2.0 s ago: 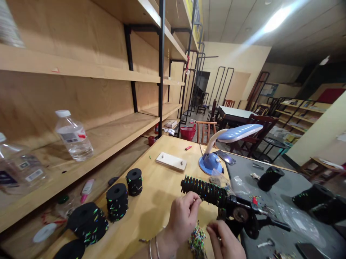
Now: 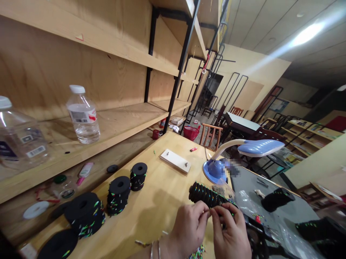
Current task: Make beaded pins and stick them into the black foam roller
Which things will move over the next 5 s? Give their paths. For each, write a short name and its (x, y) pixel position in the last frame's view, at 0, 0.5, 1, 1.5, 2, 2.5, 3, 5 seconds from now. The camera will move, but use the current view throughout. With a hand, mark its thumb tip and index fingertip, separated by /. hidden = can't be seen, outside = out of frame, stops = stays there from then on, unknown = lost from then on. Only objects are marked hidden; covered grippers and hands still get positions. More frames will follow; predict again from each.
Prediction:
left hand: (207, 211)/(210, 219) (211, 213)/(213, 223) (206, 211)/(207, 221) (204, 209)/(206, 217) (203, 215)/(205, 224) (201, 215)/(200, 212) (213, 211)/(209, 224) outside
right hand: (215, 211)/(212, 212) (220, 213)/(218, 209) (218, 213)/(218, 207) (217, 210)/(218, 204) (217, 208)/(218, 204) (220, 225)/(219, 217) (217, 226)/(210, 221) outside

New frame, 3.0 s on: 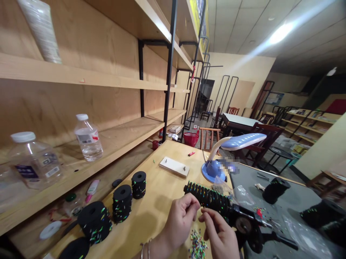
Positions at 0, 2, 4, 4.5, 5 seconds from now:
orange-tipped wire bundle: (149, 246) (149, 246) (147, 258) outside outside
left hand: (200, 201)/(198, 213) outside outside outside outside
right hand: (204, 213)/(202, 212) outside unknown

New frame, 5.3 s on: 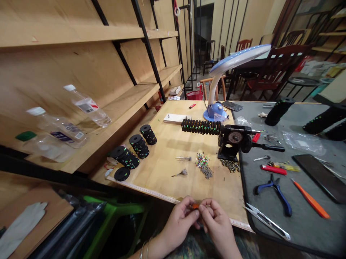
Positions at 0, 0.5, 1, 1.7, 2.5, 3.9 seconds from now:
orange-tipped wire bundle: (195, 206) (192, 208) (191, 207) (193, 211) (194, 214) (175, 184)
left hand: (203, 210)/(198, 211) (203, 208)/(198, 213) (201, 207)/(197, 212) (201, 212)/(198, 216) (204, 220)/(200, 219) (184, 188)/(181, 188)
right hand: (200, 203)/(200, 209) (203, 204)/(201, 212) (203, 211)/(203, 221) (204, 207)/(202, 215) (208, 203)/(207, 211) (207, 210)/(209, 220)

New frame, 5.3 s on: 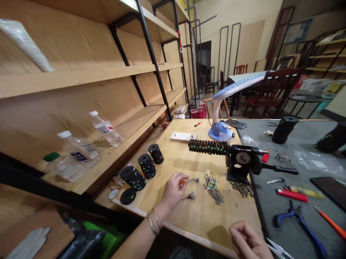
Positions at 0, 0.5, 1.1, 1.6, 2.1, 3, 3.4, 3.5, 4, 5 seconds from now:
orange-tipped wire bundle: (182, 182) (190, 178) (179, 220) (188, 229) (193, 235) (191, 231) (191, 231) (191, 232) (195, 241) (193, 238)
grey-tipped wire bundle with white stem: (192, 180) (194, 179) (190, 233) (200, 248) (205, 250) (199, 241) stops
left hand: (186, 182)/(190, 181) (189, 181)/(193, 178) (194, 223)/(186, 226) (205, 234)/(197, 238) (210, 238)/(201, 243) (208, 233)/(201, 238) (207, 234)/(202, 239) (207, 235)/(202, 240) (208, 243)/(207, 248) (208, 240)/(208, 239)

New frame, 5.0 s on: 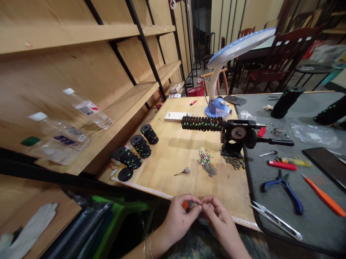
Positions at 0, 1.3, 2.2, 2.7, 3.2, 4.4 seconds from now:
orange-tipped wire bundle: (185, 205) (163, 166) (193, 198) (165, 173) (163, 170) (163, 170)
grey-tipped wire bundle with white stem: (192, 206) (176, 161) stops
left hand: (200, 206)/(201, 205) (170, 164)/(174, 167) (209, 199)/(204, 206) (172, 173)/(171, 176) (190, 177)/(191, 176) (207, 174)/(209, 178)
right hand: (204, 202)/(202, 208) (213, 202)/(212, 210) (215, 205)/(211, 188) (211, 197)/(212, 206) (223, 197)/(220, 204) (224, 200)/(221, 208)

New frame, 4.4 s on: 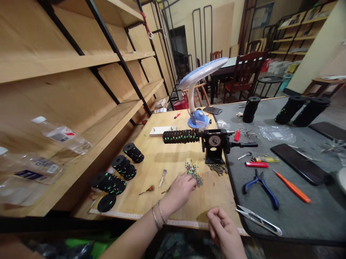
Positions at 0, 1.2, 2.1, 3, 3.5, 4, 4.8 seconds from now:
left hand: (193, 185)/(196, 189) (189, 207)/(184, 206) stops
right hand: (209, 210)/(209, 219) (186, 211)/(190, 222) stops

